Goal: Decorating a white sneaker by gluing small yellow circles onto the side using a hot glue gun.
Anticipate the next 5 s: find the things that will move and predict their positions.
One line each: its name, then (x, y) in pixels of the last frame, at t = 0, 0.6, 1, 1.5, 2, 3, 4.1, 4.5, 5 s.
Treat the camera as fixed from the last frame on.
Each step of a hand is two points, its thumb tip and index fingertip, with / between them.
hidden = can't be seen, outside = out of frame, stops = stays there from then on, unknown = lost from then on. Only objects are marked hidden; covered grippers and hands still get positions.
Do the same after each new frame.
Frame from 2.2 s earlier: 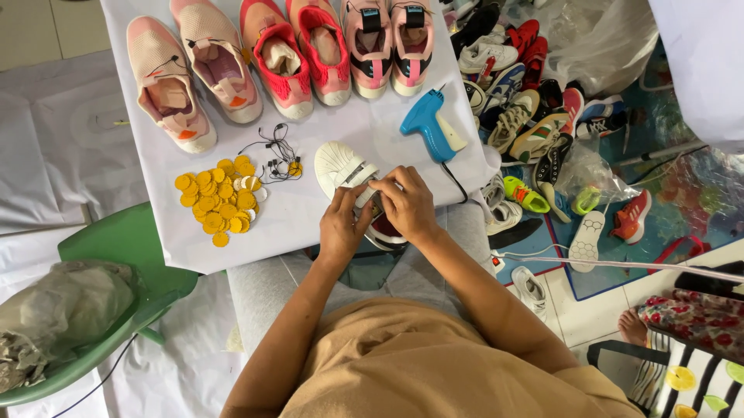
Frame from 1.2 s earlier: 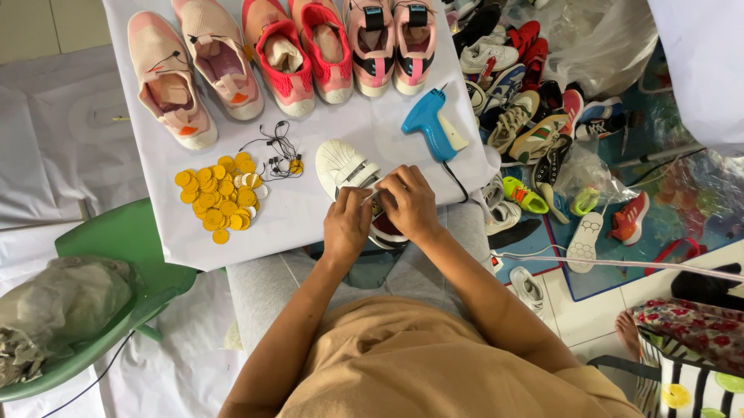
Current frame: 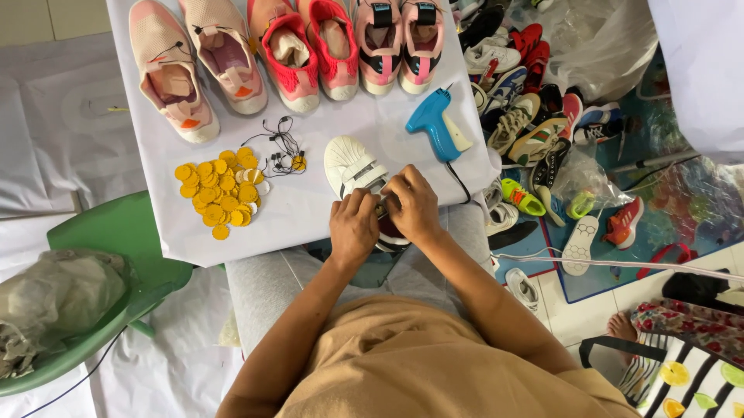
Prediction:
left hand: (370, 201)/(378, 201) (372, 201)/(380, 197) (374, 202)/(381, 199) (362, 194)/(371, 190) (359, 212)/(357, 187) (318, 202)/(319, 189) (273, 176)/(272, 166) (299, 180)/(301, 169) (305, 167)/(303, 167)
right hand: (388, 192)/(388, 196) (390, 191)/(390, 195) (390, 193)/(390, 196) (385, 196)/(378, 191) (384, 194)/(380, 187) (382, 185)/(378, 179) (383, 188)/(377, 180) (383, 189)/(377, 181) (392, 173)/(400, 157)

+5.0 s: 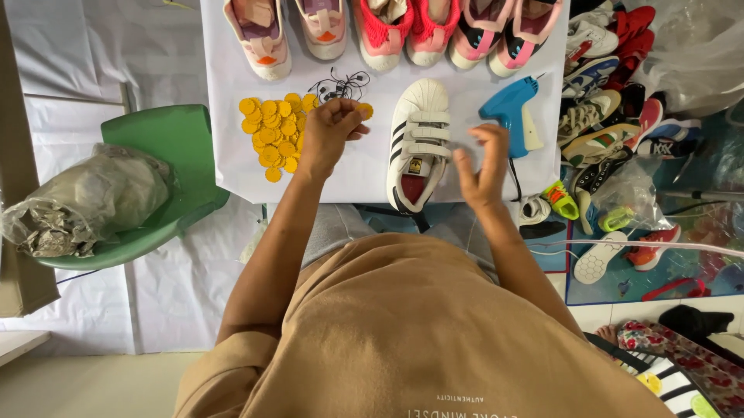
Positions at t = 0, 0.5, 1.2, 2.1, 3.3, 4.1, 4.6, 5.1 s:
blue tagging gun: (511, 109) (509, 107) (518, 131) (481, 195) (466, 206) (464, 220) (461, 217) (459, 215)
small yellow circle tag: (364, 111) (401, 121) (410, 129) (403, 134) (417, 145) (427, 152) stops
left hand: (365, 113)/(362, 112) (399, 131)/(396, 108) (407, 130)/(404, 118) (399, 134)/(411, 112) (418, 154)/(415, 135) (425, 155)/(417, 145) stops
right hand: (455, 146)/(468, 130) (498, 145)/(525, 116) (531, 160)/(513, 138) (454, 222)/(448, 196) (417, 227)/(424, 206) (432, 245)/(428, 213) (419, 235)/(421, 211) (413, 234)/(418, 210)

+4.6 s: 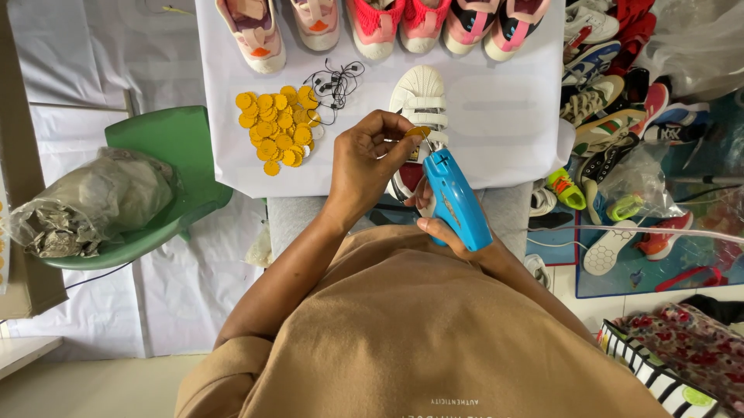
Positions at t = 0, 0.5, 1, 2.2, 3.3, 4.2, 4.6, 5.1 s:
small yellow circle tag: (418, 132) (416, 132) (416, 134) (416, 134) (415, 136) (430, 149) (417, 135) (402, 120)
left hand: (418, 140)/(412, 132) (417, 139)/(411, 129) (415, 139)/(411, 131) (413, 139)/(408, 133) (412, 140)/(407, 134) (425, 151)/(430, 151) (421, 145)/(428, 139) (389, 120)/(391, 116)

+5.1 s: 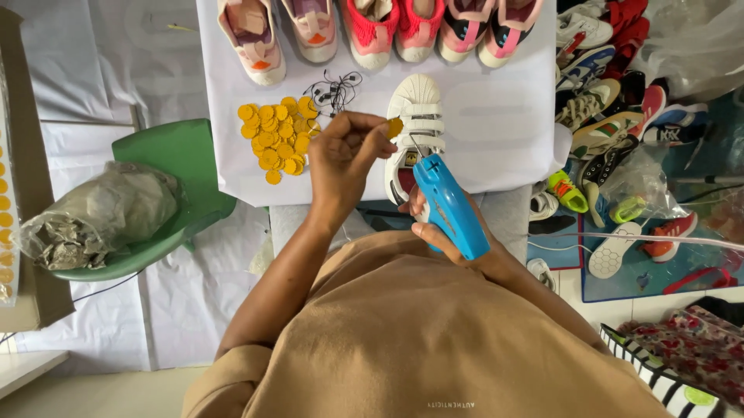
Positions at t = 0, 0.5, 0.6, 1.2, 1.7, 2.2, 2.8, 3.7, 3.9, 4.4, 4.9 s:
blue tagging gun: (449, 207) (442, 206) (442, 206) (431, 209) (439, 206) (439, 207) (441, 203) (441, 203) (446, 199) (461, 196) (462, 207)
small yellow circle tag: (394, 128) (403, 140) (403, 140) (405, 147) (396, 144) (399, 145) (395, 138) (402, 143) (389, 140) (361, 134) (396, 145)
left hand: (382, 128)/(383, 124) (393, 139)/(395, 133) (393, 139)/(395, 133) (392, 149)/(395, 145) (385, 143)/(390, 135) (385, 143)/(390, 136) (384, 139)/(386, 133) (387, 143)/(391, 137) (400, 152)/(406, 145) (351, 131)/(354, 128) (384, 145)/(394, 135)
right hand: (414, 234)/(415, 210) (404, 227)/(407, 206) (403, 225)/(407, 205) (408, 224)/(412, 205) (410, 226)/(412, 208) (408, 226)/(411, 206) (408, 223)/(410, 207) (407, 224)/(409, 206) (408, 219)/(409, 202) (430, 222)/(426, 203) (426, 235)/(423, 218)

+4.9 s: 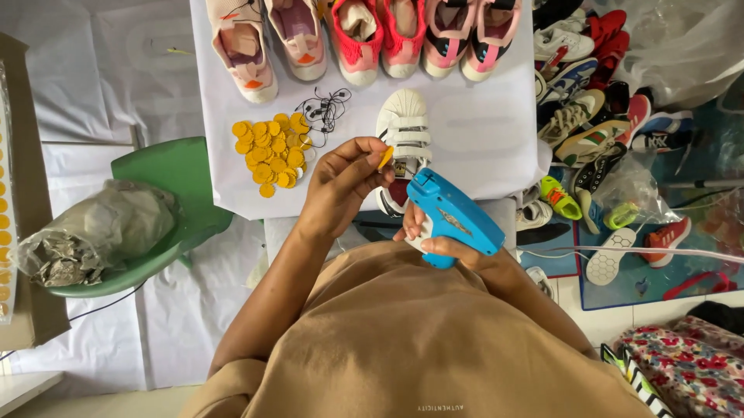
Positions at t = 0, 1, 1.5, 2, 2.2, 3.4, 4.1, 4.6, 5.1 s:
blue tagging gun: (451, 215) (445, 220) (445, 219) (445, 218) (452, 220) (456, 216) (463, 210) (483, 207) (464, 212)
small yellow circle tag: (386, 157) (386, 150) (384, 149) (408, 173) (415, 178) (424, 170) (411, 164) (381, 141) (393, 149)
left hand: (374, 156)/(383, 147) (394, 158)/(389, 151) (389, 157)/(387, 150) (400, 171)/(404, 163) (407, 181)/(415, 173) (409, 172)/(423, 163) (403, 169)/(409, 165) (374, 147)/(382, 143) (390, 155)/(396, 150)
right hand: (417, 243)/(414, 226) (411, 244)/(411, 222) (409, 242)/(410, 222) (409, 239)/(410, 220) (413, 240)/(413, 221) (416, 242)/(416, 222) (428, 236)/(427, 217) (448, 232)/(442, 218) (433, 236)/(428, 223)

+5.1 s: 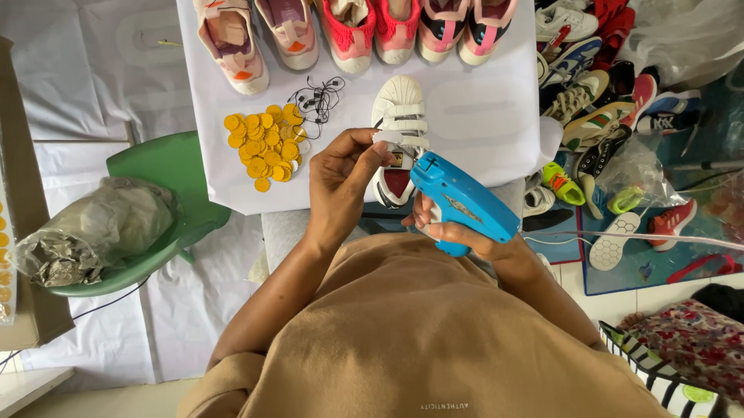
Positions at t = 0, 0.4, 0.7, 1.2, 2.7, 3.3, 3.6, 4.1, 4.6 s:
blue tagging gun: (462, 202) (460, 202) (460, 202) (444, 203) (458, 205) (456, 201) (444, 201) (431, 201) (417, 206)
small yellow circle tag: (387, 138) (387, 141) (388, 143) (413, 154) (417, 162) (410, 157) (406, 154) (400, 150) (361, 127)
left hand: (384, 145)/(390, 139) (388, 148)/(390, 142) (391, 151)/(393, 147) (399, 155)/(409, 149) (408, 165)/(419, 162) (401, 164)/(414, 161) (404, 163)/(414, 159) (398, 156)/(405, 151) (358, 126)/(368, 125)
right hand: (431, 228)/(425, 214) (430, 228)/(424, 216) (428, 226)/(423, 213) (415, 223)/(422, 204) (427, 221)/(426, 213) (420, 222)/(424, 214) (419, 221)/(424, 210) (412, 214)/(420, 194) (403, 217)/(415, 195)

